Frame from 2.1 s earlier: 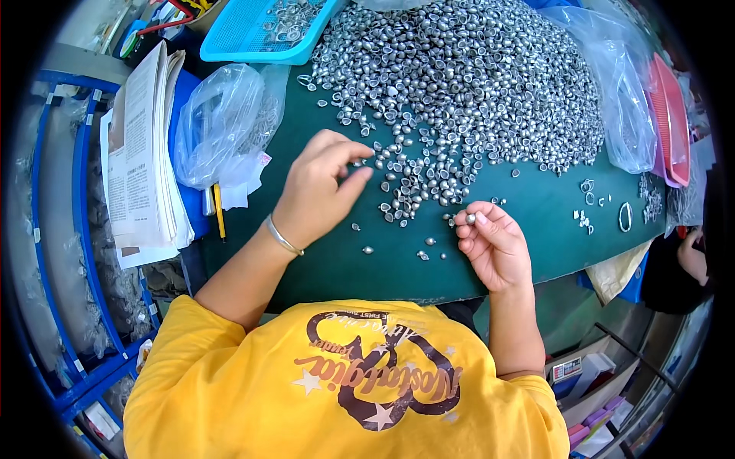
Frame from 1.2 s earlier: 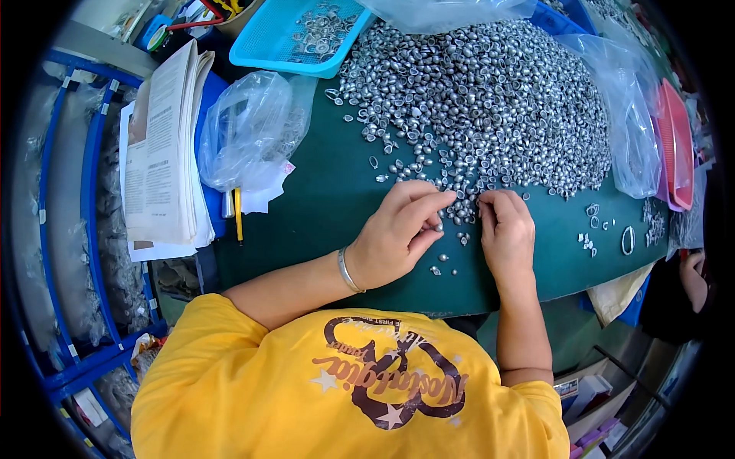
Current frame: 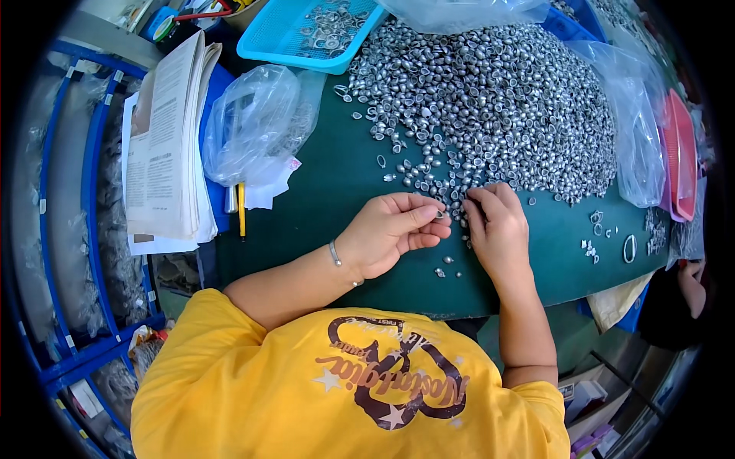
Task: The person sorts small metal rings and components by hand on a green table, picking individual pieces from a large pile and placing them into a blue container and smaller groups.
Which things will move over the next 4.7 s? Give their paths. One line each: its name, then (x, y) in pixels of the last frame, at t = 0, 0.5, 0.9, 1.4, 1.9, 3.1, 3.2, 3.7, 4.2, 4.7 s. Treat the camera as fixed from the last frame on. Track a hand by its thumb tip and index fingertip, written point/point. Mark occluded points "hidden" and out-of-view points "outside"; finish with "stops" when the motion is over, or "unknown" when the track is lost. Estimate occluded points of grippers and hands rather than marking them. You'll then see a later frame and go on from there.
silver metal cap: hidden hidden hidden hidden (487, 211) (502, 180) hidden hidden hidden hidden
left hand: (427, 207)/(441, 208) (411, 216)/(421, 226) (392, 206)/(400, 211) (428, 260)/(437, 270) (424, 274)/(437, 280) (455, 290)/(461, 296) (448, 250)/(446, 251) (418, 194)/(414, 185) (421, 188)/(415, 184) (402, 172)/(403, 165)
right hand: (474, 203)/(477, 200) (482, 165)/(470, 163) (487, 165)/(476, 164) (468, 194)/(468, 189) (487, 206)/(484, 201) (512, 182)/(503, 182) (503, 168)/(499, 178) (437, 192)/(443, 183) (457, 201)/(453, 190) (431, 185)/(430, 179)

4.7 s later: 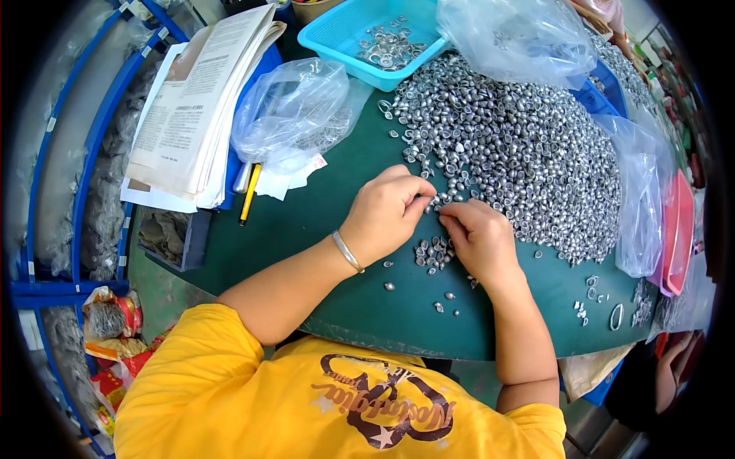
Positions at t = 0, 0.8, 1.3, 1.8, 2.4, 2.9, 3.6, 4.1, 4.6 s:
handful of silver metal caps: hidden hidden hidden (426, 219) (419, 218) (411, 217) hidden hidden hidden
silver metal cap: hidden (424, 206) (447, 217) (451, 223) (451, 218) (439, 199) hidden hidden hidden
silver metal cap: hidden hidden hidden (464, 225) (488, 224) hidden hidden hidden hidden
left hand: (426, 198)/(429, 192) (419, 208)/(421, 201) (443, 213)/(448, 210) (446, 230)/(455, 213) (443, 214)/(459, 215) (432, 187)/(438, 192) (431, 251)/(423, 239) (422, 232)/(416, 225) (440, 215)/(445, 212)
right hand: (450, 218)/(450, 213) (509, 209)/(504, 224) (461, 243)/(462, 238) (464, 232)/(464, 222) (498, 215)/(485, 224) (454, 243)/(452, 234) (488, 223)/(476, 226) (474, 229)/(465, 231) (474, 219)/(467, 232)

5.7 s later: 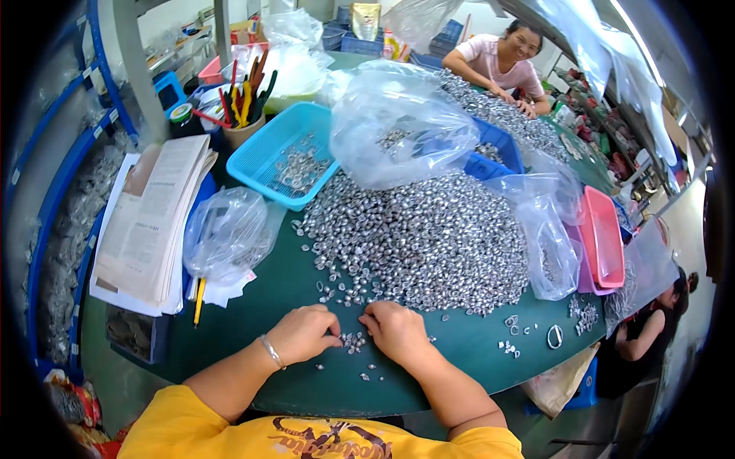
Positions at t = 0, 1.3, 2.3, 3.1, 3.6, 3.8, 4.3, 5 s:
left hand: (338, 342)/(334, 333) (347, 302)/(356, 298) (343, 335)/(349, 327) (360, 333)/(361, 322) (354, 321)/(358, 316) (352, 316)/(357, 312) (343, 350)/(343, 342) (355, 338)/(357, 329)
right hand: (365, 317)/(372, 315) (380, 296)/(369, 301) (373, 339)/(374, 334) (377, 314)/(369, 313) (375, 319)/(366, 317) (380, 319)/(371, 315) (365, 343)/(365, 339) (382, 328)/(376, 322)

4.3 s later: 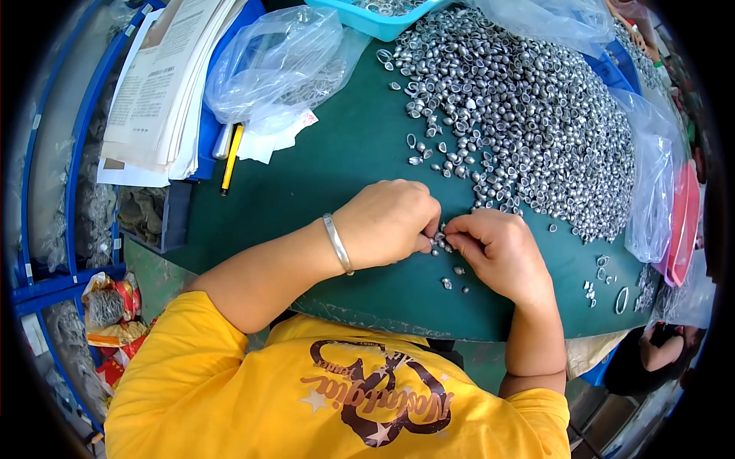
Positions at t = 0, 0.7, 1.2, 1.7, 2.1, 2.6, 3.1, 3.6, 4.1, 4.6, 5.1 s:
silver metal cap: hidden (466, 227) (465, 204) hidden hidden hidden hidden hidden hidden hidden hidden
silver metal cap: hidden hidden hidden (441, 233) (564, 236) hidden hidden hidden hidden hidden hidden
left hand: (424, 242)/(427, 230) (455, 231)/(462, 217) (453, 207)/(454, 199) (439, 167)/(448, 167) (444, 174)/(453, 174) (451, 181)/(459, 181) (458, 178)/(464, 179) (463, 184)/(469, 185) (458, 245)/(450, 242) (455, 242)/(448, 241) (474, 196)/(471, 209)
right hand: (457, 238)/(458, 232) (498, 225)/(492, 214) (491, 205)/(483, 202) (453, 237)/(451, 231) (572, 239)/(559, 228) (481, 228)/(487, 223) (510, 230)/(501, 227) (527, 237)/(517, 227) (464, 266)/(474, 261) (510, 236)/(508, 238) (487, 219)/(488, 211)

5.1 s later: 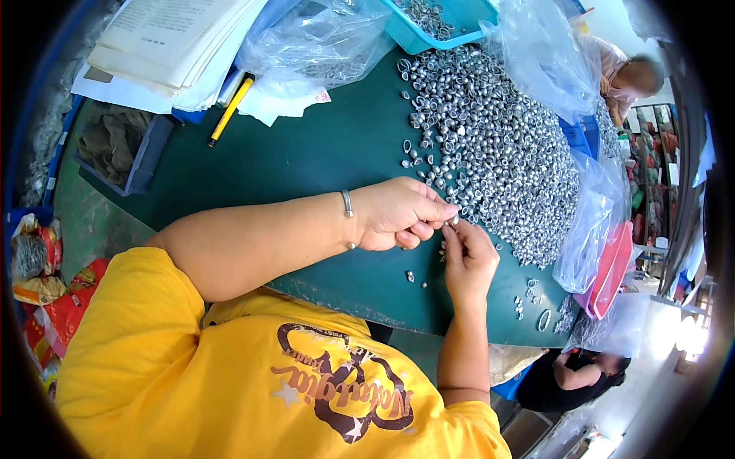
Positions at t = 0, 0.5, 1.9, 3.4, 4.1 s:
small bunch of silver metal caps: (475, 269) (488, 263) (479, 231) (492, 255) hidden
left hand: (454, 207)/(447, 217) (451, 186)/(446, 197) (405, 238)/(391, 234) (436, 265)/(440, 281) (435, 238)/(455, 250)
right hand: (450, 229)/(453, 222) (505, 242)/(488, 253) (496, 202)/(469, 196) (465, 255)/(466, 250) (417, 279)/(422, 268)

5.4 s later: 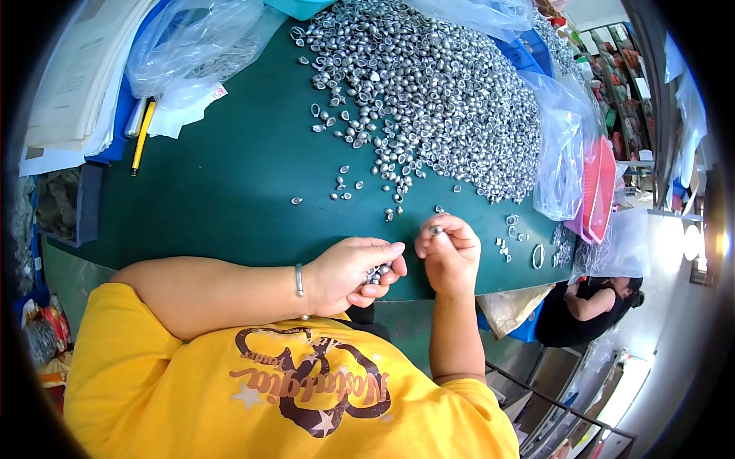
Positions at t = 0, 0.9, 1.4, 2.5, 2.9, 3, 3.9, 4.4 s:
left hand: (398, 245)/(399, 272) (400, 246)/(400, 273) (400, 245)/(400, 271) (395, 241)/(406, 255) (402, 263)/(406, 279) stops
right hand: (437, 234)/(436, 223) (412, 174)/(415, 166) (416, 177)/(411, 177) (419, 166)/(421, 161) (369, 194)/(370, 186) (363, 188)/(365, 179) (457, 147)/(438, 136) (458, 158)/(442, 147)

